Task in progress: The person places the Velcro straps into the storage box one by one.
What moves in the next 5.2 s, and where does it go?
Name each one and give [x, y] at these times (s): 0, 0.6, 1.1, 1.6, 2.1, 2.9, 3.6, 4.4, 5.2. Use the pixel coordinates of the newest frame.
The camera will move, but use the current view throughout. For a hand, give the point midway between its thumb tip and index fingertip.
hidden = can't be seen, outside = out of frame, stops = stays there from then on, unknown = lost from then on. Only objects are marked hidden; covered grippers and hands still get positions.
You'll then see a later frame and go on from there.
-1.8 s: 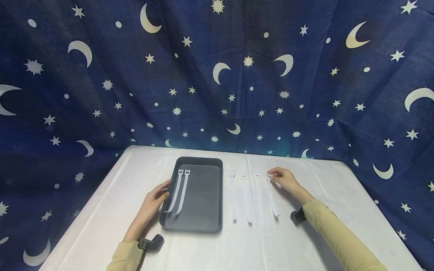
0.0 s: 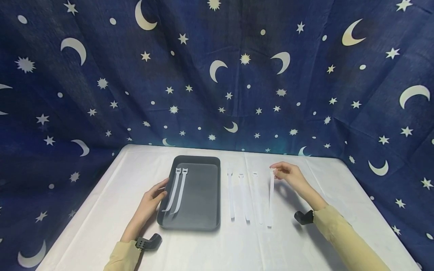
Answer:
white Velcro strap: [271, 197] [273, 194] [263, 191] [240, 186] [215, 186] [191, 187] [188, 191] stops
right hand: [275, 170] [277, 165] [267, 161] [247, 155] [221, 155] [197, 160] [192, 167] [193, 172] [195, 170]

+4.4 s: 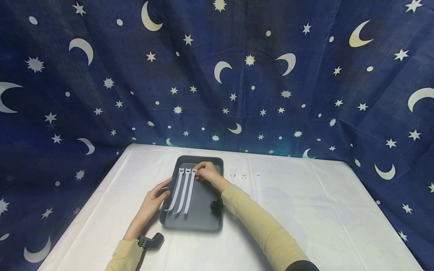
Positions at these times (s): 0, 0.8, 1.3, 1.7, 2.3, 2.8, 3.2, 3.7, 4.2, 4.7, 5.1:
right hand: [196, 172] [198, 170] [202, 167] [210, 166] [224, 167] [241, 170] [253, 171] [263, 172] [265, 173] [262, 174] [261, 173]

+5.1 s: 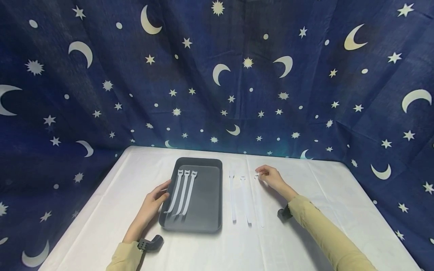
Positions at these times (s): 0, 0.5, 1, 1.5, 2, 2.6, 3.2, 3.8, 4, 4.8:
white Velcro strap: [260, 200] [260, 199] [260, 198] [261, 196] [264, 193] [266, 188] [262, 185] [247, 180] [241, 180] [213, 183]
right hand: [260, 174] [259, 174] [261, 172] [265, 168] [267, 164] [270, 161] [266, 157] [252, 151] [245, 149] [217, 152]

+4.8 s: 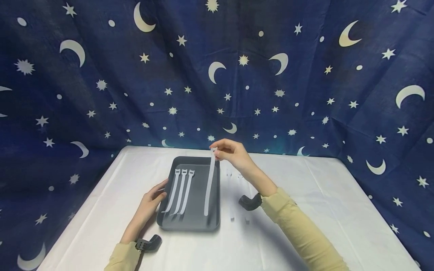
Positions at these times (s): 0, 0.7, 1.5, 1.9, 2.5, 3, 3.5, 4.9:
white Velcro strap: [210, 181] [195, 187] [195, 194] [195, 194] [195, 198] stops
right hand: [214, 151] [201, 156] [200, 166] [200, 168] [198, 172] [199, 172] [207, 167] [237, 164]

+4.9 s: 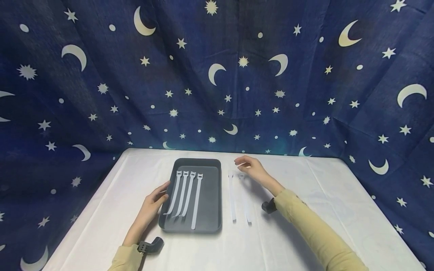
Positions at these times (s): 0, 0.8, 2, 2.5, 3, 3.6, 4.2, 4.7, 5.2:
white Velcro strap: [245, 199] [245, 199] [245, 198] [246, 197] [247, 196] [248, 196] [249, 191] [243, 187] [226, 186]
right hand: [238, 165] [245, 171] [245, 175] [248, 171] [250, 169] [252, 168] [253, 161] [248, 155] [231, 155]

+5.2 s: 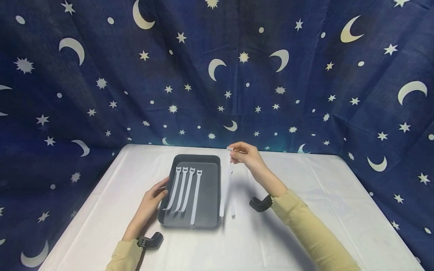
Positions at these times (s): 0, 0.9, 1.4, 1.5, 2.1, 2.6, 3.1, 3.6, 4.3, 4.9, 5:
white Velcro strap: [225, 182] [205, 186] [202, 188] stops
right hand: [231, 151] [210, 159] [207, 162] [207, 163] [208, 167] [210, 167] [209, 166] [209, 165] [215, 164] [228, 165] [229, 165]

